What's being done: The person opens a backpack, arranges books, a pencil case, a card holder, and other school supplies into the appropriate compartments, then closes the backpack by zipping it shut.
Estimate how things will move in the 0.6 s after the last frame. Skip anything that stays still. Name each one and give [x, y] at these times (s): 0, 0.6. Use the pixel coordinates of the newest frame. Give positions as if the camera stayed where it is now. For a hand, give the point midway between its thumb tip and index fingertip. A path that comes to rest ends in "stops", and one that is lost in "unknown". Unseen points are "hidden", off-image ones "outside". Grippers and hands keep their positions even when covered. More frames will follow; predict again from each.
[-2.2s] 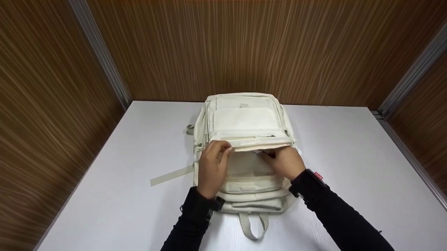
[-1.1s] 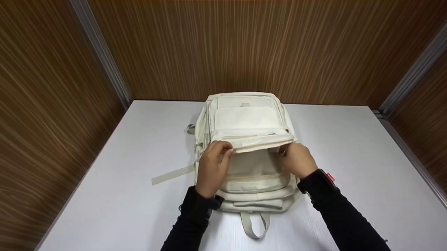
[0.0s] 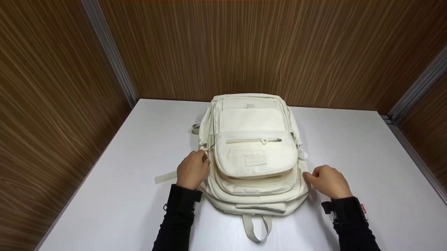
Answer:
left hand: [213, 159] [211, 172]
right hand: [312, 177] [308, 188]

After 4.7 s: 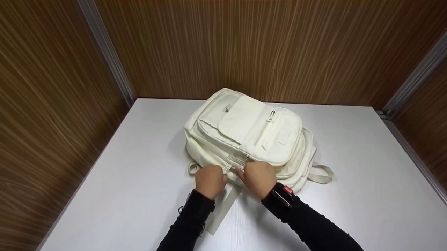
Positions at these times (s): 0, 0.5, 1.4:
right hand: [247, 173] [248, 169] [270, 173]

